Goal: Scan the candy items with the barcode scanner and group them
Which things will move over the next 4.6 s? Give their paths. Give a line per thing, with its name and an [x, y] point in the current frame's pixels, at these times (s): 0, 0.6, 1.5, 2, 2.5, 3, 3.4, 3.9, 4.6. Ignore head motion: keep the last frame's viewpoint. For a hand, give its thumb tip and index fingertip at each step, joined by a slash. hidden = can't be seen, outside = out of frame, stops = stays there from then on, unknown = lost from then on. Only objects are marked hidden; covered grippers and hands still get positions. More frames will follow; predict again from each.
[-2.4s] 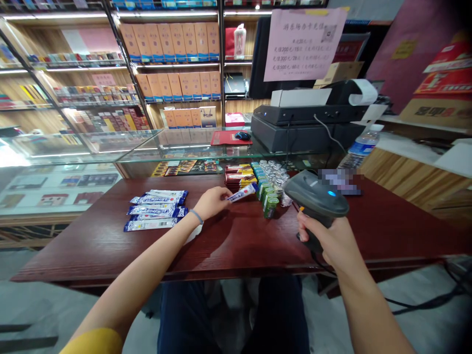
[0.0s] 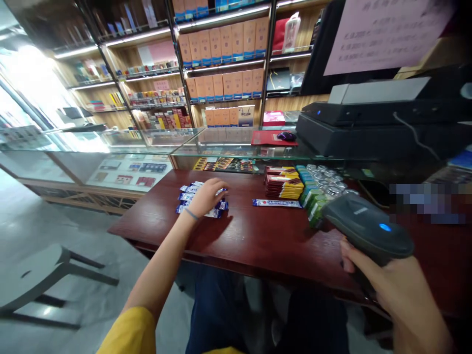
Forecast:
gray handheld barcode scanner: [367, 223] [328, 221] [334, 223] [318, 229] [323, 229] [361, 230] [368, 233] [370, 236] [362, 234]
blue and white candy stick pack: [200, 199] [200, 200] [262, 193] [267, 191] [262, 193] [273, 208] [285, 211] [280, 204] [280, 204]
left hand: [228, 192]/[231, 190] [198, 201]/[202, 197] [266, 192]/[263, 192] [262, 194]/[262, 193] [263, 193]/[265, 190] [261, 205]/[271, 207] [271, 211]/[279, 209] [278, 209]/[278, 209] [276, 211]/[279, 211]

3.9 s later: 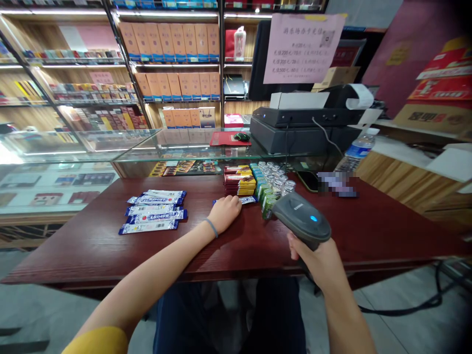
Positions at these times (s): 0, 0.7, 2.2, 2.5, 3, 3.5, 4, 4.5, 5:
gray handheld barcode scanner: [301, 218] [296, 218] [277, 225] [276, 225] [273, 225] [264, 230] [256, 234] [276, 224] [299, 223]
blue and white candy stick pack: [156, 216] [156, 216] [161, 218] [157, 201] [179, 203] [198, 199] [210, 208] [198, 200] [227, 199]
left hand: [236, 207]/[237, 207] [235, 209]/[238, 208] [157, 219]/[160, 216] [156, 207]/[159, 199] [177, 201]/[183, 190] [200, 202]/[200, 191] [211, 209]/[214, 202] [205, 201]/[204, 196] [225, 205]/[225, 194]
right hand: [287, 233]/[291, 242] [283, 232]/[286, 241] [266, 241]/[275, 254] [264, 240]/[271, 251] [262, 240]/[267, 247] unknown

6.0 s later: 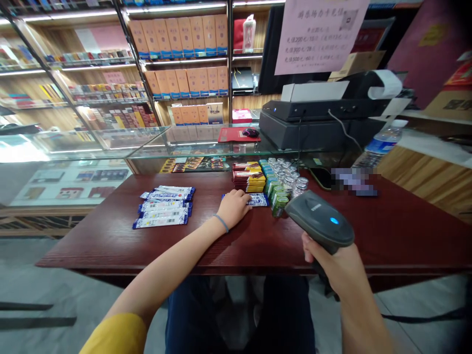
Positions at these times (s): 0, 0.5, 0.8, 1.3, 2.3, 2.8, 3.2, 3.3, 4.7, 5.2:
gray handheld barcode scanner: [319, 220] [315, 221] [304, 220] [302, 220] [298, 226] [284, 230] hidden hidden [317, 222] [321, 219]
blue and white candy stick pack: hidden hidden [168, 197] [169, 199] [231, 181] [241, 192] [243, 186] [241, 182] [220, 187] [224, 193]
left hand: [250, 207]/[250, 201] [205, 191]/[209, 186] [163, 198]/[169, 194] [158, 200]/[164, 197] [221, 190]/[225, 186] [232, 200]/[239, 193] [227, 196]/[235, 187] [224, 194]/[232, 183] [229, 190]/[225, 190] [227, 190]/[224, 189]
right hand: [301, 234]/[306, 247] [297, 236]/[303, 251] [287, 237]/[297, 253] [285, 237]/[294, 252] [285, 240]/[291, 253] [275, 248]/[274, 247] unknown

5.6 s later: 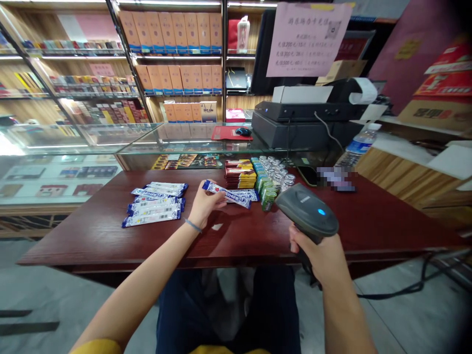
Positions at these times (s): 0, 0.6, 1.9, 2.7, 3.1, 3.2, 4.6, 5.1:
gray handheld barcode scanner: [308, 211] [306, 217] [290, 226] [281, 222] [277, 220] [277, 219] [270, 220] [263, 224]
blue and white candy stick pack: [227, 195] [239, 204] stops
blue and white candy stick pack: [152, 217] [152, 217] [152, 217] [148, 218] [145, 208] [157, 199] [209, 188] [213, 191]
left hand: [228, 192]/[216, 186] [228, 201]/[223, 197] [164, 190]/[165, 186] [148, 221]/[154, 217] [142, 208]/[150, 205] [153, 200]/[161, 201] [222, 185]/[219, 186] [223, 189]/[224, 190]
right hand: [288, 227]/[291, 234] [291, 231]/[295, 244] [275, 241]/[286, 257] unknown

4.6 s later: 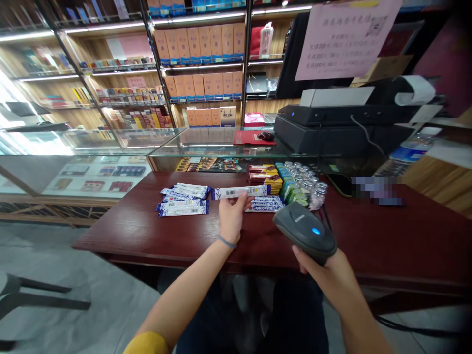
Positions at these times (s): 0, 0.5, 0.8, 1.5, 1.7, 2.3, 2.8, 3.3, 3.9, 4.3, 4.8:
gray handheld barcode scanner: [305, 231] [296, 234] [316, 235] [331, 232] [340, 232] [354, 249] [351, 254] [320, 225] [304, 218] [303, 219] [300, 214]
blue and white candy stick pack: [240, 193] [243, 196] [251, 206] [249, 203] [261, 206] [270, 215] [271, 216] [258, 224] stops
blue and white candy stick pack: [183, 208] [183, 208] [183, 208] [183, 208] [183, 208] [183, 208] [183, 208] [183, 208] [183, 208] [183, 212] [200, 199]
left hand: [250, 190]/[246, 191] [251, 194]/[250, 195] [252, 202]/[250, 200] [246, 204]/[248, 200] [251, 207]/[254, 204] [258, 218]/[260, 216] [258, 219]/[266, 214] [241, 211]/[247, 206] [184, 215]/[188, 212] [180, 218]/[186, 214] [199, 201]/[201, 198]
right hand: [293, 244]/[298, 254] [287, 248]/[287, 251] [298, 247]/[298, 249] [313, 245]/[317, 261] [320, 245]/[322, 259] [331, 261]/[334, 274] [329, 268]/[332, 281] [304, 242]/[311, 251] [291, 236]/[294, 241] [290, 237]/[293, 239] [287, 231]/[296, 243]

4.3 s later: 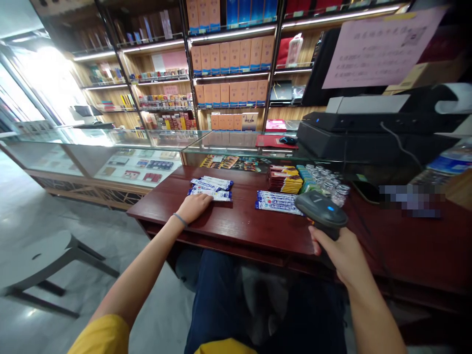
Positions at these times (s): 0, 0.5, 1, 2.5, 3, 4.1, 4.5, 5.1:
gray handheld barcode scanner: [321, 210] [319, 205] [325, 206] [319, 210] [296, 215] [335, 217] [353, 221] [361, 227]
blue and white candy stick pack: [211, 197] [228, 186] [247, 180] [256, 182] [256, 183] [259, 185] [281, 192] [287, 210]
left hand: [207, 203]/[211, 201] [226, 189]/[227, 187] [249, 182]/[243, 183] [254, 181]/[252, 178] [257, 184]/[251, 184] [256, 182]/[251, 181] [270, 198]/[274, 196] [282, 215]/[288, 219]
right hand: [307, 225]/[310, 229] [305, 220]/[313, 231] [310, 220]/[314, 229] [305, 223]/[308, 231] [289, 230]/[288, 226] [322, 232]/[323, 231] [337, 234]/[341, 239] [342, 240]/[346, 245]

